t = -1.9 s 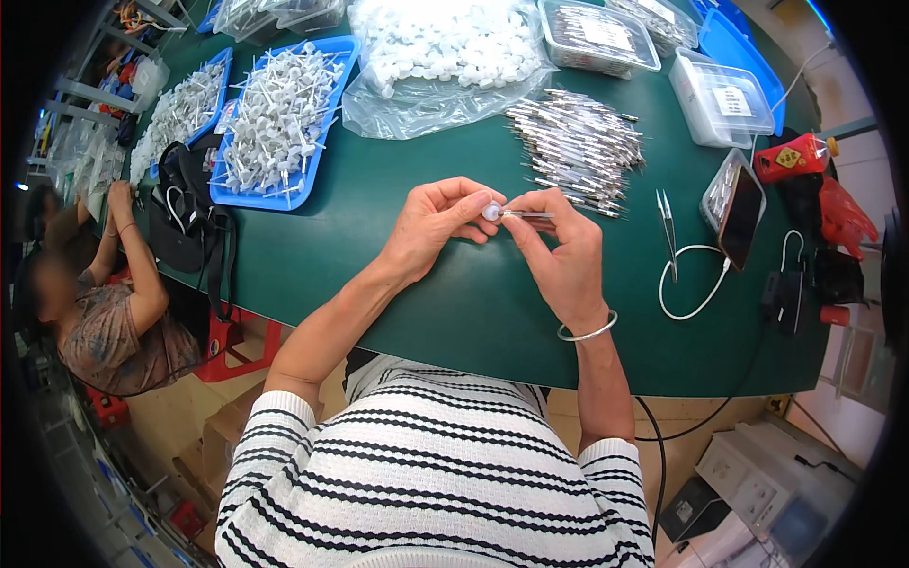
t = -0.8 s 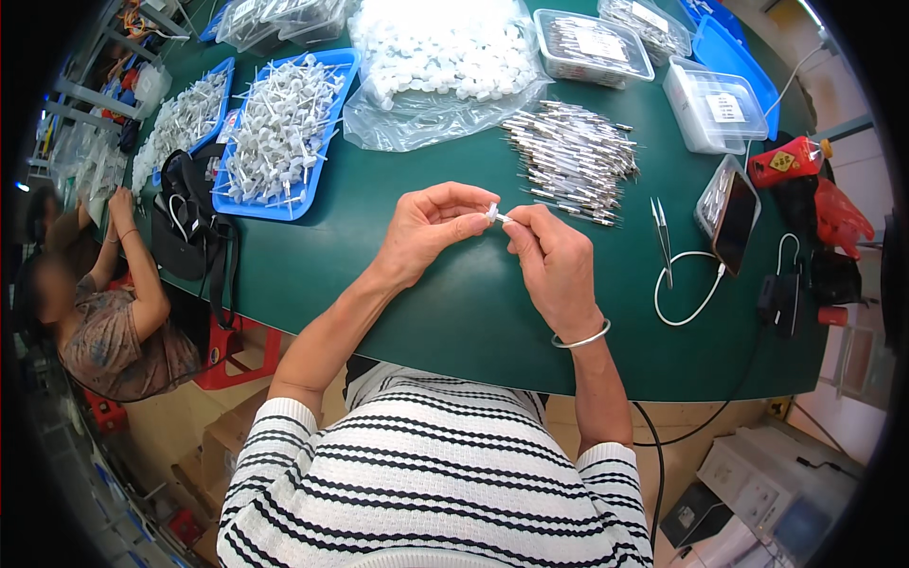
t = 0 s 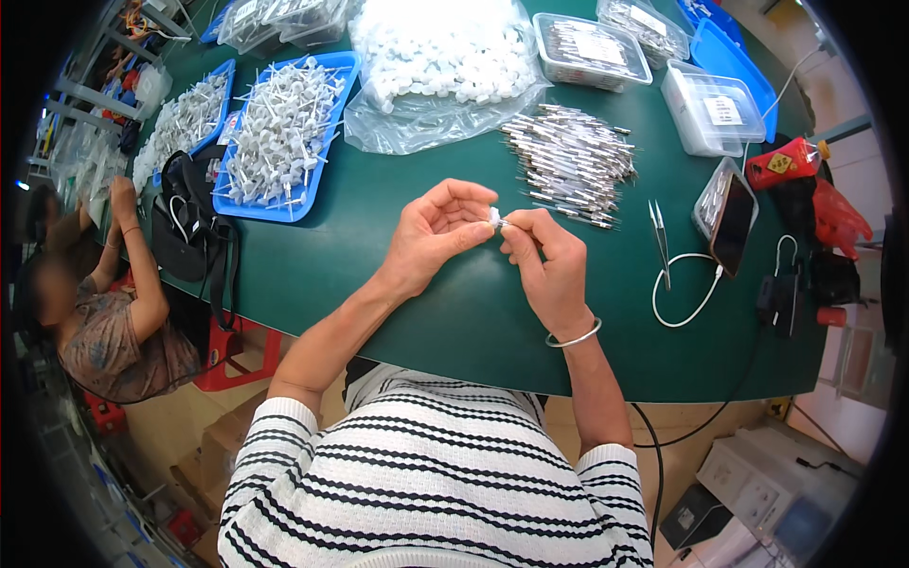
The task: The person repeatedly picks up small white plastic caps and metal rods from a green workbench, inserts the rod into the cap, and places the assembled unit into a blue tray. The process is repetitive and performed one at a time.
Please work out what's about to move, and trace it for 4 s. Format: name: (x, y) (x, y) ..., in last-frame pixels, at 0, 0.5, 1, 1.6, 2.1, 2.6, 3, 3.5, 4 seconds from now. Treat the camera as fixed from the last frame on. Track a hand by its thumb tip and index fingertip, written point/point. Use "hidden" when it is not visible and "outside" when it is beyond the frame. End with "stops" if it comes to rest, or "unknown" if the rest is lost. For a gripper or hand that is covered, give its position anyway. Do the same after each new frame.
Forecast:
small white plastic cap: (494, 217) (502, 226) (507, 232) (504, 234) (502, 236) (503, 241) (505, 249) (508, 251) (411, 216)
thin metal rod: (504, 223) (511, 232) hidden hidden hidden hidden hidden hidden (424, 207)
left hand: (485, 229)/(488, 209) (495, 241)/(499, 221) (491, 240)/(493, 221) (477, 242)/(494, 230) (476, 237)/(480, 227) (487, 238)/(493, 225) (503, 241)/(504, 232) (514, 240)/(509, 241) (409, 197)/(406, 201)
right hand: (505, 229)/(509, 229) (511, 231)/(506, 234) (517, 235)/(503, 237) (515, 236)/(502, 240) (514, 238)/(501, 241) (513, 240)/(499, 243) (513, 244)/(501, 249) (518, 251)/(500, 255) (572, 227)/(569, 220)

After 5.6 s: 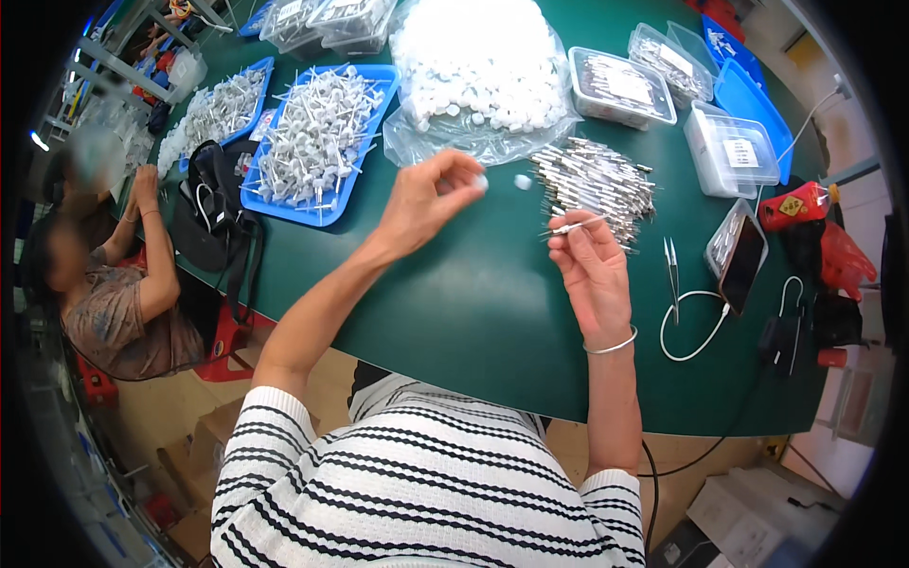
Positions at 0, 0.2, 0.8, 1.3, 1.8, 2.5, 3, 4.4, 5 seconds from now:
small white plastic cap: (480, 182) (506, 230) (513, 239) (514, 240) (513, 238) (514, 239) stops
thin metal rod: (574, 226) (561, 225) (557, 232) (557, 234) (555, 237) (550, 242) stops
left hand: (476, 187)/(477, 172) (496, 229)/(510, 217) (499, 236)/(517, 225) (501, 233)/(519, 226) (501, 233)/(519, 228) (500, 236)/(516, 227) (500, 236)/(515, 227) (501, 239)/(517, 233) (501, 237)/(518, 239)
right hand: (579, 231)/(570, 213) (563, 230)/(556, 217) (555, 233)/(549, 222) (554, 239)/(548, 223) (549, 242)/(544, 229) (542, 245)/(539, 234) stops

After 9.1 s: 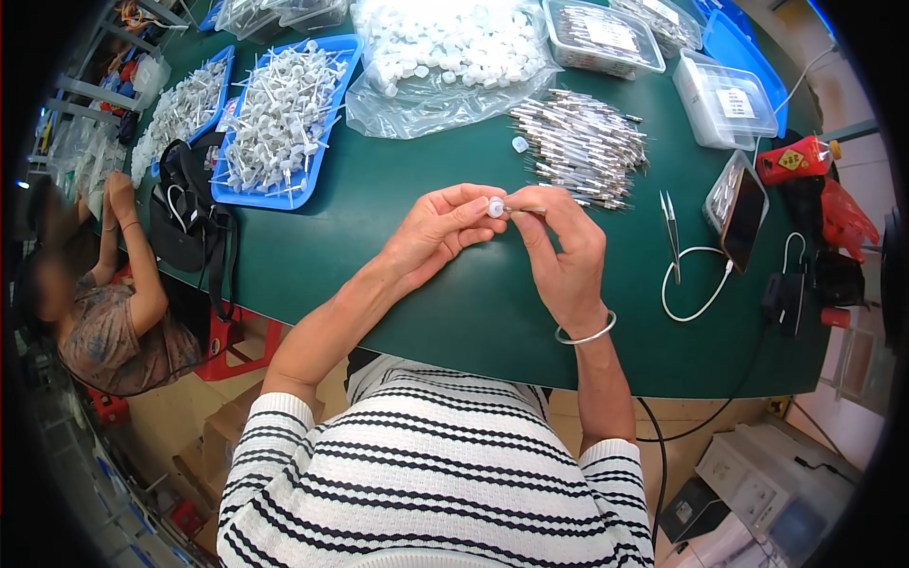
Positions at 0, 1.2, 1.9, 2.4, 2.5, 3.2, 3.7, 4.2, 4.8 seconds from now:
small white plastic cap: (496, 207) (495, 206) (497, 208) (496, 212) (495, 211) (503, 212) (509, 229) (507, 237) (507, 253)
thin metal rod: (525, 210) (523, 206) (517, 218) (507, 216) (507, 217) (514, 217) hidden hidden hidden
left hand: (481, 200)/(500, 196) (483, 200)/(499, 195) (486, 216)/(496, 197) (487, 219)/(492, 203) (487, 220)/(491, 203) (494, 228)/(499, 205) (495, 238)/(503, 217) (486, 237)/(494, 225) (504, 236)/(506, 229)
right hand: (520, 211)/(516, 203) (514, 214)/(511, 200) (512, 222)/(521, 221) (508, 221)/(516, 222) (508, 221)/(513, 222) (512, 222)/(508, 220) (516, 234)/(502, 233) (515, 238)/(502, 244) (514, 250)/(504, 257)

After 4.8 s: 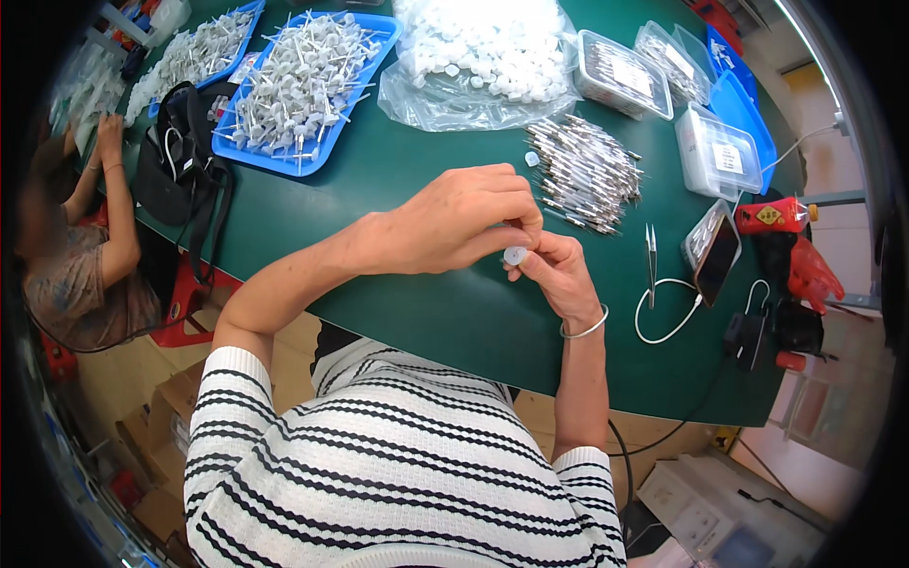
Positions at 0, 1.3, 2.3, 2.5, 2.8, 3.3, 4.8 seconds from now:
small white plastic cap: (514, 256) (508, 254) (522, 256) (523, 251) (519, 251) (406, 170) hidden
thin metal rod: hidden hidden (505, 266) (492, 251) (469, 227) (426, 183) hidden
left hand: (518, 239)/(523, 233) (502, 244)/(501, 235) (520, 219)/(523, 209) (509, 249)/(514, 219) (515, 261)/(517, 238) (391, 175)/(391, 154) (522, 161)/(526, 153)
right hand: (518, 254)/(506, 260) (511, 256)/(501, 261) (520, 261)/(506, 263) (521, 256)/(508, 260) (517, 254)/(506, 254) (576, 226)/(577, 218) (604, 210)/(604, 200)

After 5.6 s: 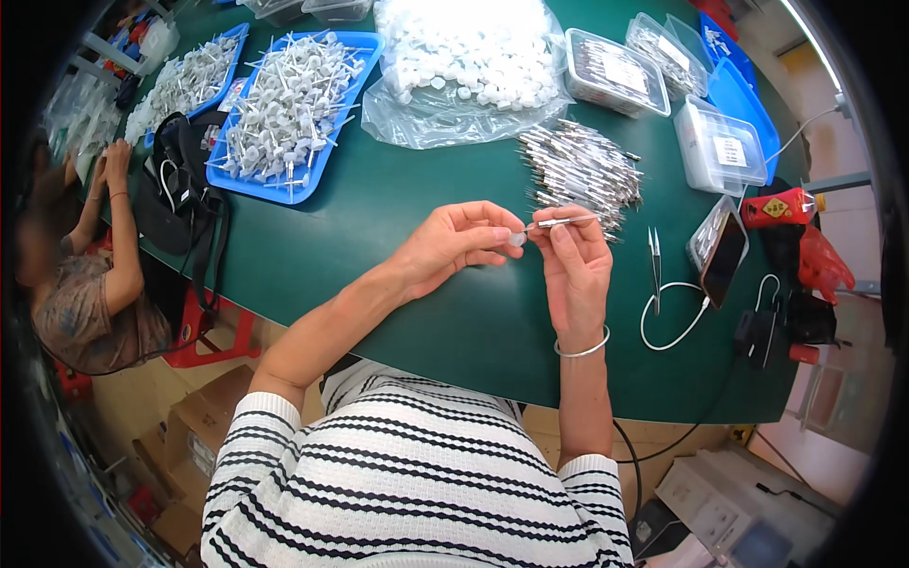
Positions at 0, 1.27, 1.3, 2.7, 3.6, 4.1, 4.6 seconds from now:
small white plastic cap: (517, 239) (496, 223) (495, 222) (506, 233) stops
thin metal rod: (561, 222) (568, 234) (568, 233) (550, 238) (544, 240) stops
left hand: (508, 236)/(516, 229) (487, 215)/(497, 217) (485, 213)/(496, 215) (494, 222)/(505, 218) (494, 223)/(505, 220) unknown
right hand: (558, 227)/(556, 211) (552, 235)/(560, 224) (554, 235)/(562, 223) (529, 237)/(541, 230) stops

